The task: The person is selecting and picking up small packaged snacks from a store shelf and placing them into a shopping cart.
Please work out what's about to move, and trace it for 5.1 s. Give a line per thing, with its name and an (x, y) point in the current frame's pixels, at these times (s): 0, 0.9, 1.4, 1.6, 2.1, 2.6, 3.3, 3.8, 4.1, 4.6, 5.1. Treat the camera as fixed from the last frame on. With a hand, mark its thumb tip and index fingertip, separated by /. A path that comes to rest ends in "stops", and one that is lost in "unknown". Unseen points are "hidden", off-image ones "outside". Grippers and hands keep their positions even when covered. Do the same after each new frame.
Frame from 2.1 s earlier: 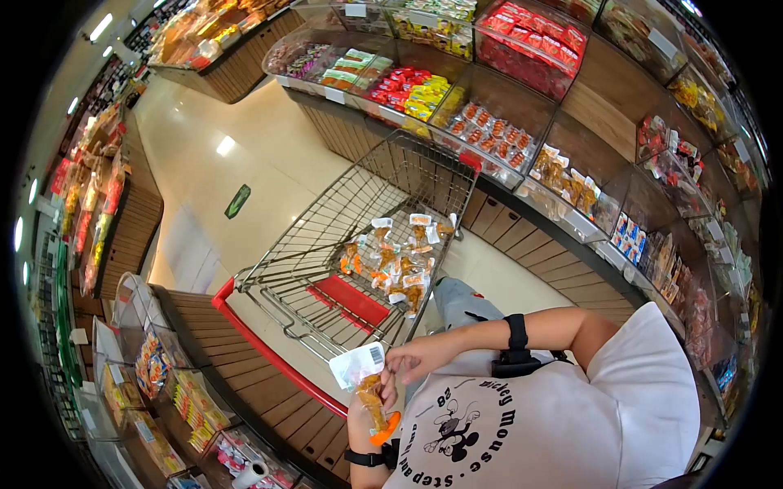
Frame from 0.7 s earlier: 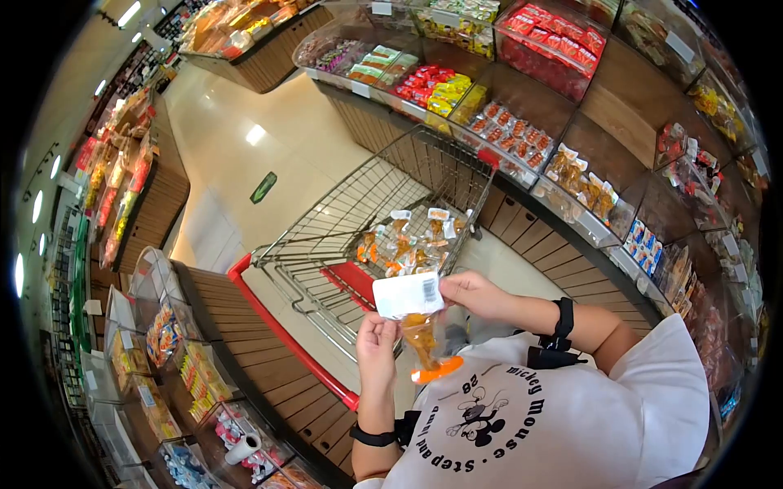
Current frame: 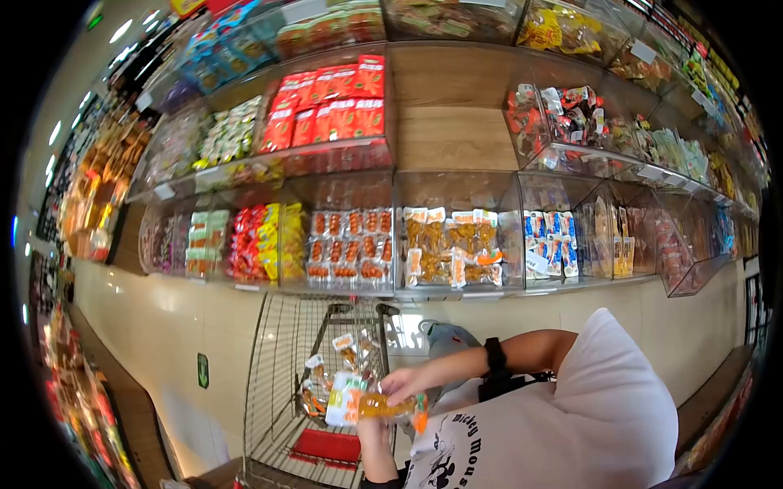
chicken drumstick snack packet with orange end: (371, 403) (437, 229) (430, 223) hidden hidden hidden hidden hidden hidden hidden hidden
chicken drumstick snack packet with white label: hidden hidden hidden hidden (330, 351) (342, 355) (299, 362) (350, 268) (400, 219) (410, 203) (446, 231)
left hand: (363, 387)/(361, 377) (361, 337)/(363, 334) (335, 379)/(337, 374) (324, 396)/(327, 393) (344, 410)/(345, 408) (352, 414)/(353, 412) (295, 378)/(283, 366) (365, 284)/(354, 280) (423, 246)/(437, 260) (434, 216)/(444, 227) (437, 269)/(423, 256)
right hand: (390, 404)/(380, 403) (418, 232)/(425, 238) (422, 228)/(430, 221) (367, 274)/(364, 264) (324, 357)/(324, 346) (327, 346)/(325, 345) (280, 342)/(280, 340) (371, 225)/(350, 232) (435, 216)/(405, 216) (442, 194)/(421, 183) (454, 232)/(453, 234)

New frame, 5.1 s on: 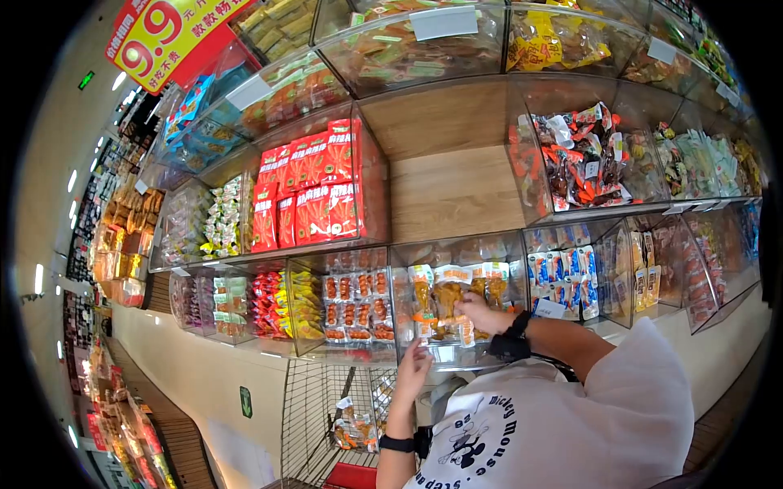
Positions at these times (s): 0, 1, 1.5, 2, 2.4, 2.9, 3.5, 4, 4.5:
chicken drumstick snack packet with white label: (450, 297) (440, 291) (400, 330) (400, 330) hidden hidden hidden hidden hidden
chicken drumstick snack packet with white label: hidden hidden hidden hidden (241, 465) (374, 394) (300, 447) (284, 454) (360, 370)
left hand: (431, 356)/(419, 342) (388, 415)/(386, 408) (367, 468)/(366, 466) (372, 464)/(372, 463) outside outside (303, 470)/(301, 465) (249, 461)/(256, 452) (342, 396)/(344, 372)
right hand: (456, 303)/(456, 303) (445, 298)/(449, 291) outside outside (246, 466)/(242, 460) (377, 386)/(380, 378) (308, 440)/(311, 441) (321, 454)/(315, 452) (381, 396)/(386, 393)

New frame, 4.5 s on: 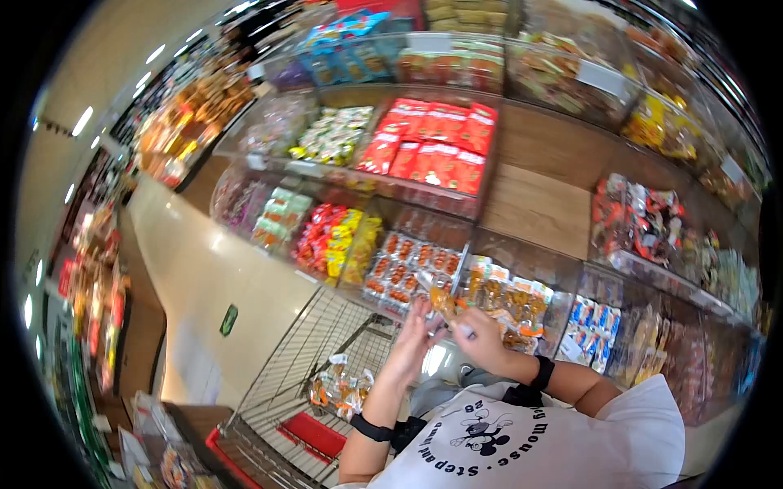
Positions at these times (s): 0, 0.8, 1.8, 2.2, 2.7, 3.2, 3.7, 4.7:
chicken drumstick snack packet with white label: (440, 302) (509, 304) (516, 295) (516, 296) hidden hidden hidden hidden
chicken drumstick snack packet with orange end: hidden hidden hidden hidden hidden hidden (324, 389) (448, 355)
left hand: (418, 317)/(418, 302) (488, 327)/(485, 316) (419, 371)/(417, 364) (407, 379)/(408, 373) (358, 396)/(359, 390) (329, 450)/(326, 447) (331, 452)/(327, 444) (428, 366)/(423, 337)
right hand: (452, 331)/(456, 331) (512, 309)/(513, 306) (512, 305)/(522, 303) (514, 305)/(524, 298) (487, 297)/(488, 286) (332, 378)/(331, 371) (342, 385)/(339, 384) (445, 329)/(443, 330)

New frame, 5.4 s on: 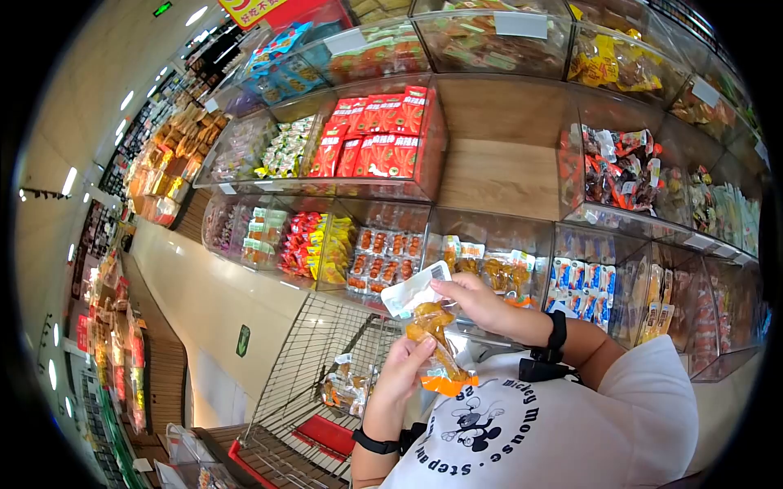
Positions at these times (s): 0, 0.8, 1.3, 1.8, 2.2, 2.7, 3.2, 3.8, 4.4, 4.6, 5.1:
chicken drumstick snack packet with orange end: (429, 328) (504, 278) (519, 280) stops
chicken drumstick snack packet with white label: (347, 367) (347, 367) (347, 367) (347, 367) (347, 367) (347, 367) (347, 367) (335, 368) (306, 358) (362, 332) (451, 328)
left hand: (430, 338)/(435, 334) (462, 316)/(469, 316) (403, 354)/(410, 353) (386, 367)/(391, 364) (369, 378)/(374, 372) (338, 443)/(337, 440) (345, 458)/(344, 457) (346, 459)/(346, 458) (316, 382)/(305, 367) (360, 351)/(356, 342) (455, 335)/(456, 325)
right hand: (435, 282)/(425, 301) (503, 278)/(508, 271) (515, 276)/(533, 263) (515, 271)/(531, 260) (519, 274)/(529, 258) (385, 343)/(373, 333) (343, 375)/(344, 370) (335, 364)/(338, 361) (299, 337)/(299, 337) (365, 308)/(357, 302) (461, 333)/(449, 328)

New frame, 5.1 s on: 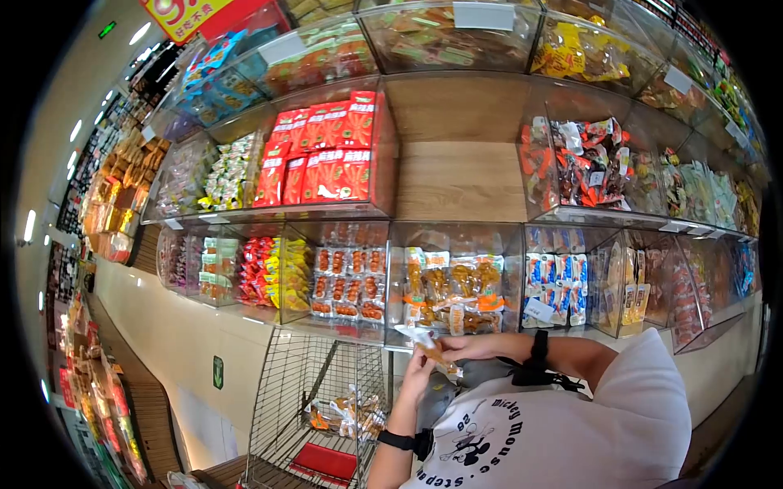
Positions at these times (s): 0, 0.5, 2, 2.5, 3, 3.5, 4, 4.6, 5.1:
chicken drumstick snack packet with white label: (431, 351) (436, 293) hidden hidden hidden hidden hidden hidden hidden
chicken drumstick snack packet with white label: hidden hidden (321, 412) (325, 405) (272, 418) (282, 424) (347, 424) (464, 317) (459, 312)
left hand: (436, 358)/(435, 347) (387, 388)/(378, 377) outside outside/(328, 486) (269, 441)/(262, 434) (250, 405)/(261, 414) (310, 405)/(317, 417) (448, 335)/(447, 324) (373, 400)/(374, 393)
right hand: (443, 358)/(429, 353) (435, 313)/(436, 303) (328, 412)/(323, 405) (329, 404)/(324, 398) (279, 422)/(275, 413) (330, 444)/(298, 444) (403, 433)/(372, 444) (481, 316)/(473, 306) (476, 324)/(466, 309)

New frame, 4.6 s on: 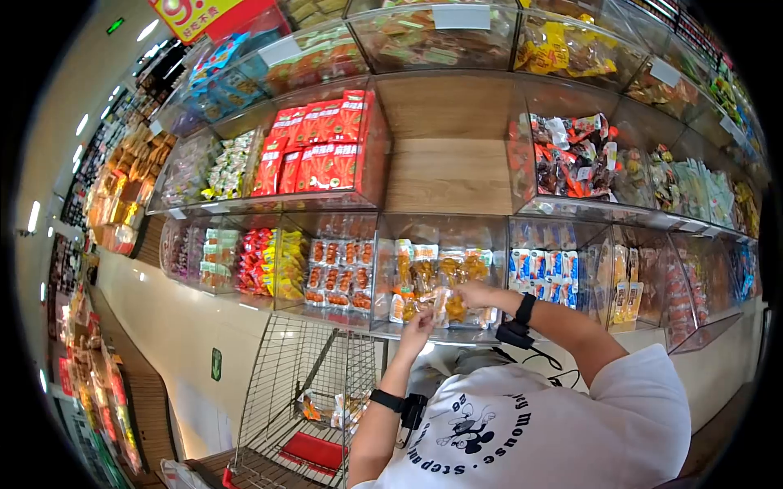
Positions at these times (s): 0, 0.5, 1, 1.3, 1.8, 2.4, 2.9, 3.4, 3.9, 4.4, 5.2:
chicken drumstick snack packet with white label: hidden hidden hidden hidden (341, 403) (291, 425) outside outside outside outside (408, 269)
left hand: (431, 323)/(430, 313) (356, 383)/(358, 377) (331, 478)/(327, 476) (325, 481)/(324, 479) (324, 485)/(322, 480) (323, 483)/(321, 480) outside outside outside outside (337, 397)/(338, 388)
right hand: (464, 305)/(457, 296) (463, 317)/(455, 302) (390, 321)/(391, 309) (309, 396)/(304, 389) (337, 396)/(336, 387) (287, 416)/(291, 417) outside outside outside outside (415, 294)/(419, 292)

